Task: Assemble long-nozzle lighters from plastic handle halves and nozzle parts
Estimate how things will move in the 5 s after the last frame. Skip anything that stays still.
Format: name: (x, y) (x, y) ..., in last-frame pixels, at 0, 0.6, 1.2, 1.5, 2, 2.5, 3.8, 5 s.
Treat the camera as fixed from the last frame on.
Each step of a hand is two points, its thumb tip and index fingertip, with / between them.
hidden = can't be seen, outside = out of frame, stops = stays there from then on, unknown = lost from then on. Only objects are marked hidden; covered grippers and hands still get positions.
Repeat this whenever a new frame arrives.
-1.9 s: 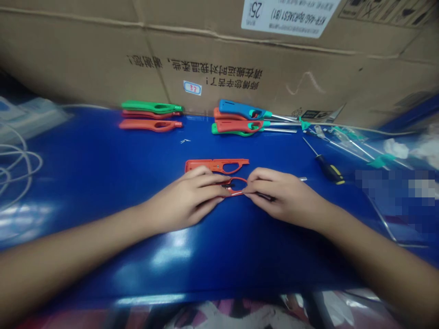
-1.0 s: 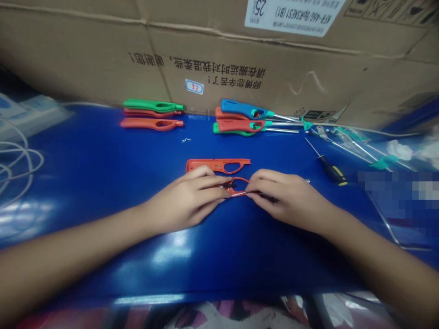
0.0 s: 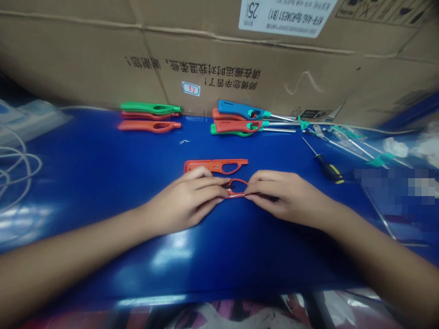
left hand: (220, 201)/(233, 196) (218, 201)/(227, 196) (219, 201)/(224, 196) (217, 199)/(227, 192) (217, 198)/(234, 192) (216, 198)/(234, 192) (219, 199)/(239, 193) (217, 200)/(241, 194)
right hand: (251, 197)/(245, 200) (252, 196)/(247, 200) (251, 195)/(246, 196) (252, 195)/(246, 195) (258, 196)/(251, 199) (250, 193)/(250, 194) (252, 188)/(250, 194) (252, 188)/(250, 195)

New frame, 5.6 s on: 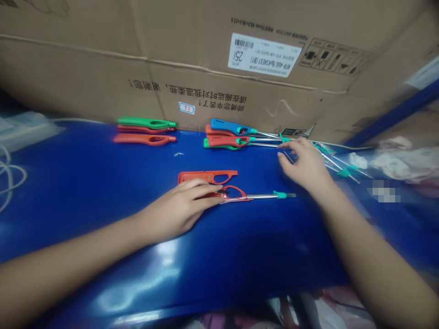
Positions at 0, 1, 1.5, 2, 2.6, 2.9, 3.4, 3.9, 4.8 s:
red lighter: (232, 142) (232, 142) (232, 142) (232, 142) (232, 142) (232, 142) (232, 142) (232, 142) (239, 157)

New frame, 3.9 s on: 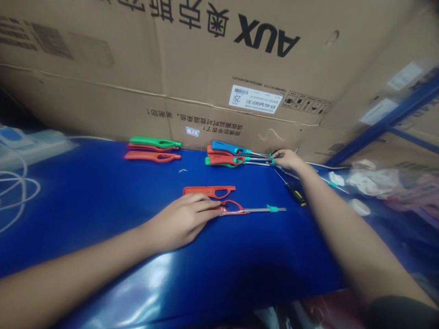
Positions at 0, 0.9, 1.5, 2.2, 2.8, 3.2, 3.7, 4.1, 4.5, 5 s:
teal plastic trigger: hidden hidden hidden hidden hidden hidden hidden (236, 160) (245, 194) (238, 197)
blue lighter: (233, 149) (233, 149) (231, 164) (223, 159) (225, 160) (224, 161) (221, 156) (224, 159) stops
red lighter: (230, 160) (238, 175) (231, 175) (230, 170) stops
orange lighter: (219, 153) (219, 153) (219, 153) (219, 153) (228, 151) stops

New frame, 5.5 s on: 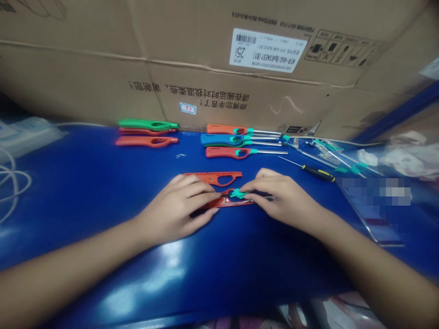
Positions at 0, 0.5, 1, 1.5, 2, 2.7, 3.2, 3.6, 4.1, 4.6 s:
teal plastic trigger: (237, 194) (236, 198) (234, 197) (233, 198) (232, 199) (229, 201) (228, 201) (228, 201) stops
left hand: (215, 210)/(222, 200) (215, 209)/(223, 201) (214, 209)/(222, 201) (214, 209)/(221, 201) (215, 211)/(224, 199) (215, 210)/(225, 200) (213, 211)/(221, 202) (214, 211)/(222, 202) (215, 212)/(232, 197) (218, 213)/(229, 203)
right hand: (248, 194)/(240, 195) (243, 199)/(243, 201) (246, 197)/(244, 204) (246, 200)/(245, 208) (247, 201)/(244, 207) (247, 202)/(240, 207) (248, 203)/(239, 207) (245, 203)/(238, 206) (245, 207)/(237, 206) (244, 207)/(240, 208)

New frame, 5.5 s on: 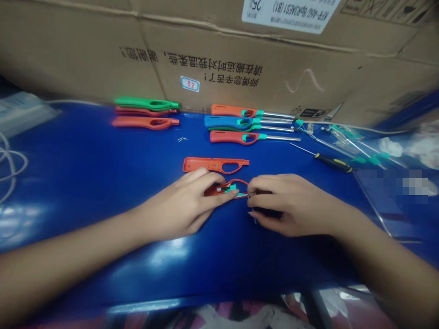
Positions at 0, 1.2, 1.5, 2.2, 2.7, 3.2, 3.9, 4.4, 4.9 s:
red handle half with metal nozzle: (233, 190) (234, 190) (233, 191) (236, 188) (244, 188) (245, 190) (231, 188) (230, 189) (235, 190)
clear gas tank: (310, 129) (310, 129) (310, 129) (310, 129) (310, 129) (313, 134) (226, 181) (216, 177) (215, 186)
left hand: (216, 204)/(239, 194) (218, 204)/(235, 198) (218, 202)/(234, 195) (218, 200)/(234, 191) (216, 200)/(234, 190) (214, 200)/(236, 192) (218, 192)/(231, 173) (214, 184)/(225, 174) (219, 192)/(225, 184)
right hand: (254, 212)/(255, 212) (251, 202)/(242, 197) (249, 205)/(234, 194) (248, 205)/(231, 189) (313, 133)/(311, 122) (308, 138)/(303, 132) (242, 201)/(219, 194) (241, 197)/(238, 198) (243, 186)/(248, 186)

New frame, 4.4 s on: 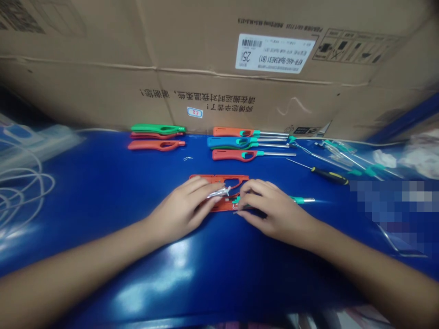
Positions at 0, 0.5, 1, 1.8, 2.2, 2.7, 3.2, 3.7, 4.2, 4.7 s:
clear gas tank: (218, 193) (218, 201) (219, 202) (220, 203) (220, 203) (220, 203) (220, 203) (223, 203) stops
left hand: (217, 199)/(227, 189) (221, 206)/(227, 199) (220, 209)/(229, 201) (221, 210)/(230, 202) (222, 210)/(230, 203) (223, 210)/(231, 202) (222, 210)/(228, 202) (222, 211)/(231, 204) stops
right hand: (242, 211)/(239, 212) (243, 201)/(248, 200) (244, 203)/(245, 207) (242, 203)/(242, 206) stops

